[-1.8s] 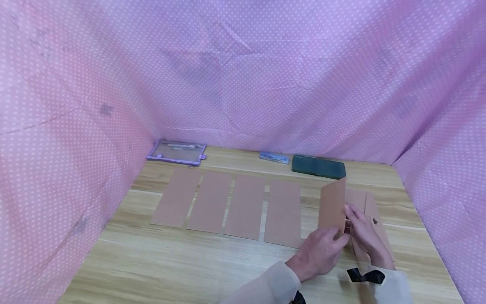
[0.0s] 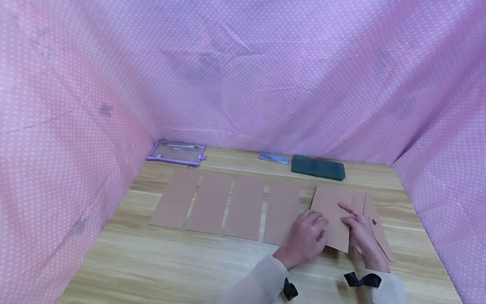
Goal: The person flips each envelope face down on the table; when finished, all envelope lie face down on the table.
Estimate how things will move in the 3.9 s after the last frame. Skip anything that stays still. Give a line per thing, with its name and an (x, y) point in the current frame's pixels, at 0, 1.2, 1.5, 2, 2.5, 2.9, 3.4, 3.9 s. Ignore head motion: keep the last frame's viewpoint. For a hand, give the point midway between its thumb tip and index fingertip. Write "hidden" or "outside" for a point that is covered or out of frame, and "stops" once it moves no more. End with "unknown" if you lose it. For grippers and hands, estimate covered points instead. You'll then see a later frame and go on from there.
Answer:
left hand: (327, 231) (318, 226) (317, 224) (314, 222) (314, 227) (317, 235) (321, 239) (321, 240)
right hand: (340, 211) (338, 208) (340, 209) (342, 212) (342, 217) (343, 220) (344, 224) (343, 225)

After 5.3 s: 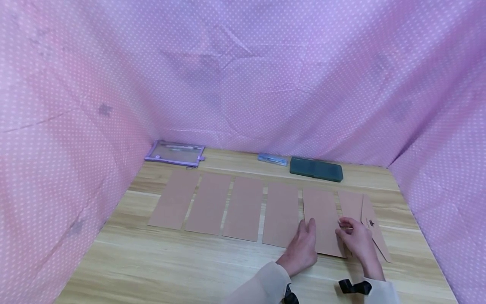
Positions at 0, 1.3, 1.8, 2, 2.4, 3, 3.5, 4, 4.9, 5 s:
left hand: (313, 239) (357, 239) unknown
right hand: (340, 228) (380, 226) (379, 227) (379, 227) (379, 230) (378, 231) (375, 230) (373, 228) (367, 228) (366, 226)

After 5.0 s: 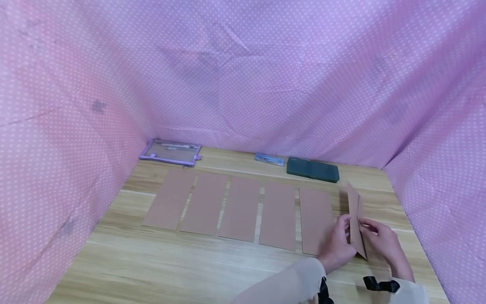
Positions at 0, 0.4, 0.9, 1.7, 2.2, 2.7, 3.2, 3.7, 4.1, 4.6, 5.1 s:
brown kraft envelope: (356, 220) (358, 217) (361, 216) (365, 221) (366, 223) (368, 227) (366, 227) (365, 225) (365, 226) stops
left hand: (354, 234) (366, 234) (373, 238) (373, 249) (367, 250) (356, 241) (354, 234) (354, 231) (354, 232) (353, 231) (355, 237)

